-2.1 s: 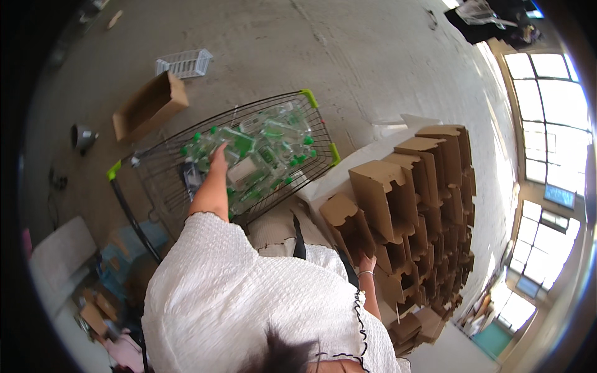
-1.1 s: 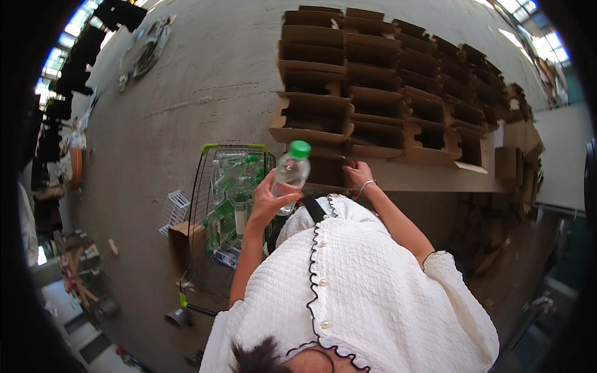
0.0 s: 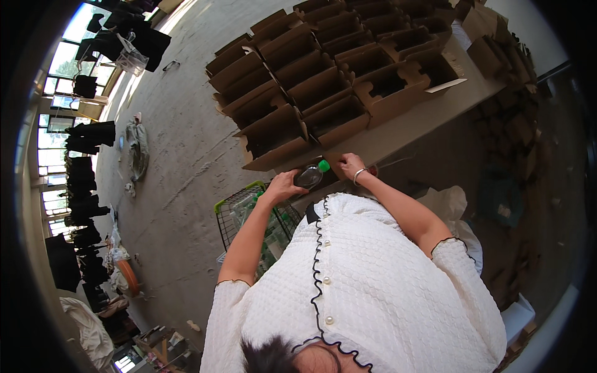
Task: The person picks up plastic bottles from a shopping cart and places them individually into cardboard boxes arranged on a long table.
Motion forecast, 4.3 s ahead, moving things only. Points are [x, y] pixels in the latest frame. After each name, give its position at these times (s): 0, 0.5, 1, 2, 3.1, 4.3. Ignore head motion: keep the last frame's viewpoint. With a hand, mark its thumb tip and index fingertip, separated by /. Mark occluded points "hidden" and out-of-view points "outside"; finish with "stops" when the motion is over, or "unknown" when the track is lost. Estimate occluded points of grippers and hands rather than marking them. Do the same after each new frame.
small brown cardboard box: [312, 174] [308, 178] [310, 180] [306, 189] [322, 198] [453, 92]
left hand: [306, 192]/[300, 173] [303, 190]/[301, 178] [305, 194]/[303, 182] [322, 192]/[319, 189] [284, 198]/[294, 193] [409, 76]/[416, 81]
right hand: [337, 163]/[338, 161] [336, 163]/[339, 162] [335, 165]/[338, 163] [332, 171]/[337, 168] [354, 184]/[345, 173] [483, 101]/[479, 93]

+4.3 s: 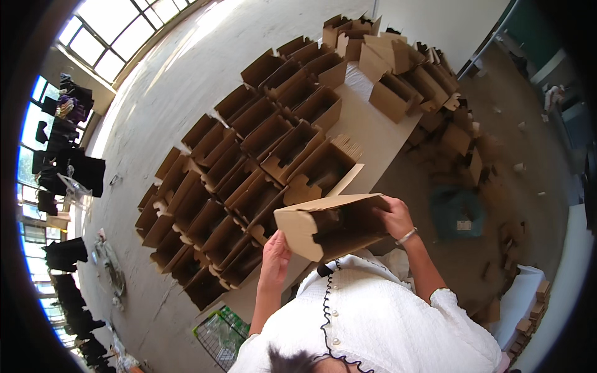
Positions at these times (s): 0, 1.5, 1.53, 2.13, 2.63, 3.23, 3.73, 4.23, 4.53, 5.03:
small brown cardboard box: [334, 227] [350, 83] [349, 84] [347, 86] [347, 86] [347, 86] [347, 86] [347, 86] hidden hidden
small brown cardboard box: [387, 56] [387, 56] [387, 56] [387, 56] [392, 58] [342, 86] [351, 206] [292, 289] [272, 297] [284, 304]
left hand: [282, 232]/[293, 228] [331, 102]/[333, 100] [329, 103]/[331, 102] [364, 110]/[370, 108] [357, 144]/[360, 138] [375, 96]/[339, 94] [374, 248]/[375, 253] [303, 337]/[303, 339] [279, 354]/[279, 354] [287, 351]/[291, 348]
right hand: [377, 210]/[373, 199] [366, 66]/[362, 67] [364, 67]/[360, 68] [366, 80]/[363, 73] [393, 49]/[393, 39] [396, 74]/[394, 72] [392, 163]/[389, 173] [299, 257]/[284, 254] [266, 284]/[251, 274] [279, 290]/[279, 289]

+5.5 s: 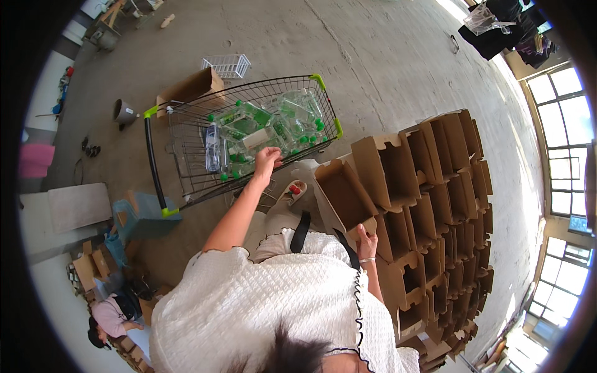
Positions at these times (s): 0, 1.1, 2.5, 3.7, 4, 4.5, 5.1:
clear plastic bottle with green cap: hidden [273, 118] [357, 218] hidden hidden [341, 192] [341, 192]
small brown cardboard box: [345, 196] [345, 211] [334, 184] [318, 191] [323, 196] [328, 190] [334, 189]
left hand: [277, 151]/[279, 150] [284, 124]/[289, 115] [347, 220]/[362, 222] [331, 199]/[336, 195] [338, 201]/[343, 197] [316, 172]/[317, 156] [318, 186]/[328, 168]
right hand: [361, 225]/[361, 225] [359, 233]/[363, 233] [348, 218]/[350, 217] [346, 215]/[351, 218] [349, 221]/[353, 223] [349, 208]/[358, 207] [347, 207]/[368, 198]

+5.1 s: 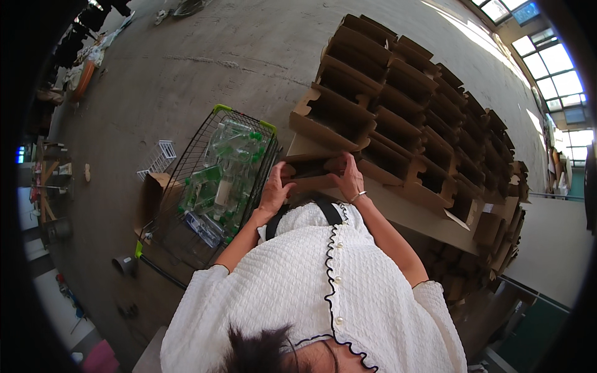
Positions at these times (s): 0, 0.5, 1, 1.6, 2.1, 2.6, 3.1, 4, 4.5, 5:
small brown cardboard box: [311, 172] [308, 176] [312, 175] [318, 179] [382, 220] [445, 258] [470, 268] [477, 202] stops
left hand: [294, 184]/[287, 165] [293, 170]/[282, 163] [289, 169]/[287, 164] [296, 177]/[290, 168] [373, 213]/[360, 196] [440, 249]/[426, 228] [482, 243]/[474, 230] [470, 242]/[465, 237] [474, 240]/[469, 235] [480, 241]/[475, 237]
right hand: [329, 177]/[339, 156] [331, 179]/[333, 162] [335, 167]/[337, 166] [345, 173]/[335, 172] [395, 228]/[381, 224] [445, 273]/[435, 261] [462, 294]/[459, 282] [478, 208]/[472, 204] [481, 209]/[480, 205] [479, 238]/[479, 239]

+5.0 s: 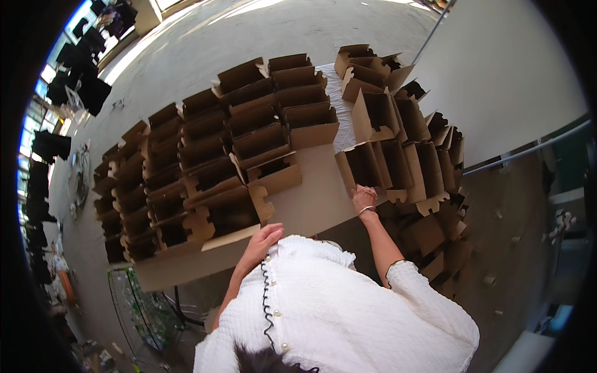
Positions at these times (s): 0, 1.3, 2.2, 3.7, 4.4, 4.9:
small brown cardboard box: [360, 170] [200, 311] [145, 295] [167, 260] [171, 257] [173, 259]
left hand: [279, 232]/[282, 227] [197, 345]/[196, 340] [133, 310]/[139, 312] [167, 318]/[169, 319] [162, 322]/[162, 324] [159, 305]/[153, 300]
right hand: [352, 190]/[357, 189] [213, 274]/[198, 267] [156, 285]/[154, 283] [169, 266]/[170, 262] [171, 263]/[175, 260] [174, 266]/[176, 263]

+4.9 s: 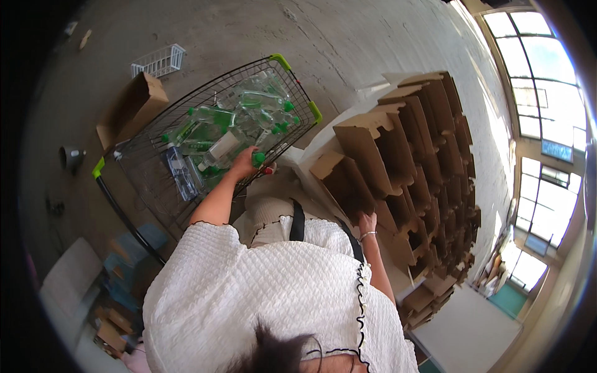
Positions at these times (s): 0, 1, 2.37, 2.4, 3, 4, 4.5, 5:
clear plastic bottle with green cap: [250, 163] [372, 208] hidden hidden [339, 188] [339, 188] hidden hidden
small brown cardboard box: [345, 186] [342, 188] [324, 180] [323, 180] [333, 183] [339, 182] [334, 181] [331, 178]
left hand: [260, 166]/[257, 149] [364, 214]/[383, 202] [320, 184]/[323, 177] [320, 183]/[323, 176] [320, 172]/[321, 158] [318, 190]/[318, 175] [319, 173]/[336, 156] [321, 161]/[331, 142]
right hand: [358, 211]/[358, 209] [350, 209]/[354, 205] [345, 207]/[345, 209] [345, 207]/[344, 209] [342, 208]/[343, 204] [353, 195]/[366, 191] [348, 191]/[348, 193] [344, 194]/[344, 188]

